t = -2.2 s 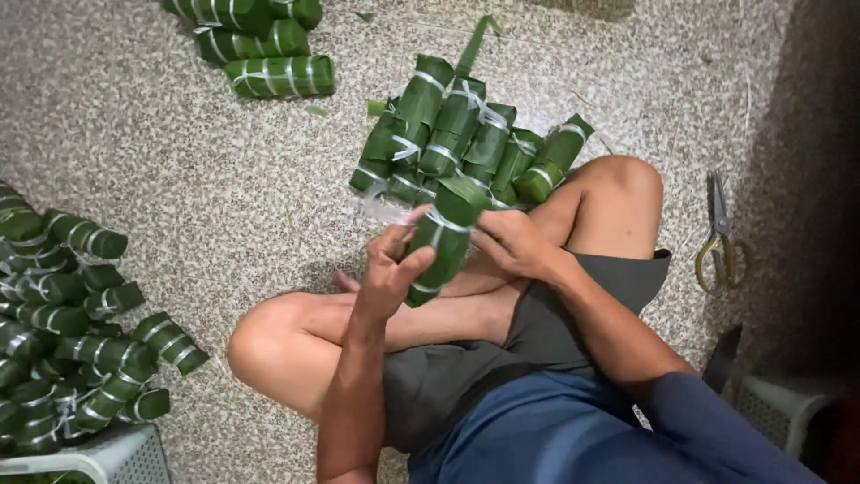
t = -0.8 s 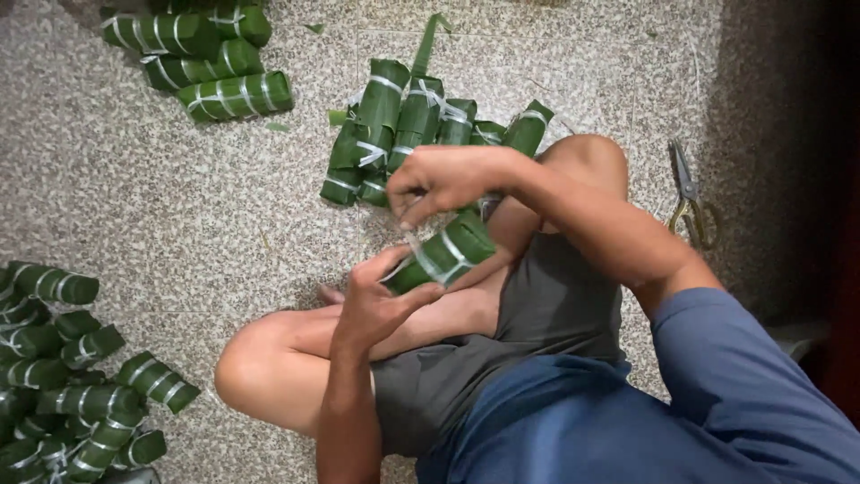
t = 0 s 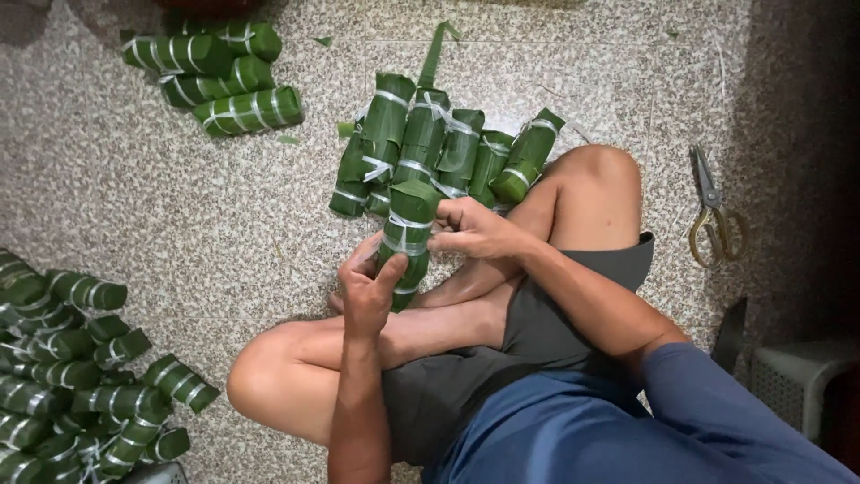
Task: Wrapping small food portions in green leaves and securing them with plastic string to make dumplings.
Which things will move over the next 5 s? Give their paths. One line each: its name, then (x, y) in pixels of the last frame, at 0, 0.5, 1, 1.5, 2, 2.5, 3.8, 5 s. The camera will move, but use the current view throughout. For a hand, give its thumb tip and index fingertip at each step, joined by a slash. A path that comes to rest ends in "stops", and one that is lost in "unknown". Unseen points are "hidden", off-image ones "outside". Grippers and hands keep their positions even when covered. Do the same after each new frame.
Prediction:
green leaf-wrapped roll: (406, 242) (424, 216) (408, 252) (397, 253) (413, 248) (396, 251) stops
white plastic string: (427, 229) (410, 238) (371, 228) (409, 265) (383, 246) (372, 245) (365, 228) (376, 236)
left hand: (407, 253)/(397, 227) (442, 246)/(402, 208) (355, 219)/(366, 219) (344, 228)/(354, 227) (363, 242)/(376, 246) (361, 243)/(367, 247) (365, 236)/(357, 236) (373, 241)/(364, 245)
right hand: (421, 248)/(432, 243) (416, 230)/(413, 212) (415, 275)/(414, 237) (411, 271)/(434, 253) (427, 253)/(447, 239) (406, 239)/(423, 248) (374, 236)/(390, 231) (395, 242)/(401, 243)

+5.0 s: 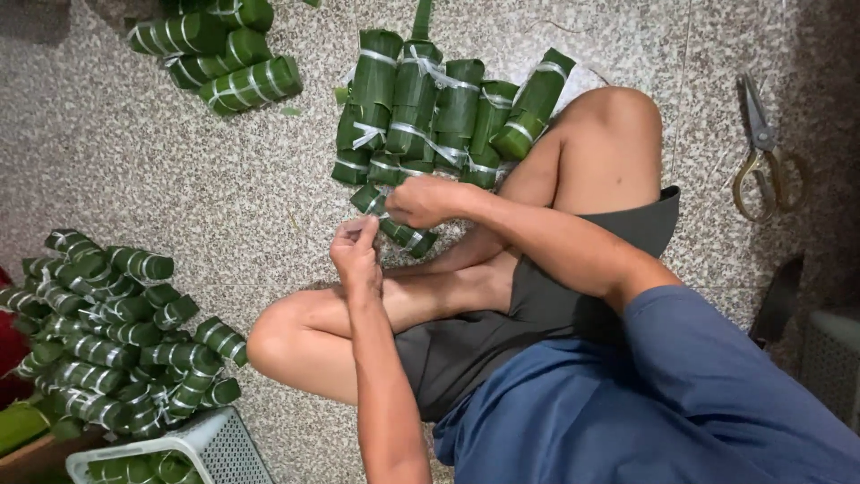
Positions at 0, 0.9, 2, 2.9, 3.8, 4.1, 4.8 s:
left hand: (375, 219)/(366, 224) (373, 218)/(361, 223) (372, 212)/(357, 212) (378, 221)/(376, 215) (381, 221)/(388, 221) (378, 216)/(385, 216) (378, 220)/(383, 229)
right hand: (396, 219)/(404, 218) (393, 216)/(377, 213) (377, 211)/(378, 213) (377, 214)/(377, 216) (361, 222)/(371, 216) (388, 214)/(392, 205) (367, 204)/(360, 213)

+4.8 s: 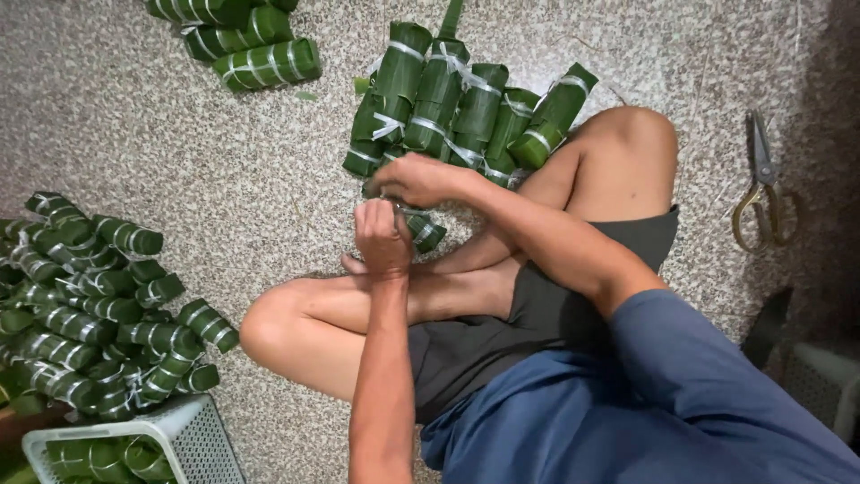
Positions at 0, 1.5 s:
right hand: (384, 191)/(375, 199) (388, 187)/(401, 192)

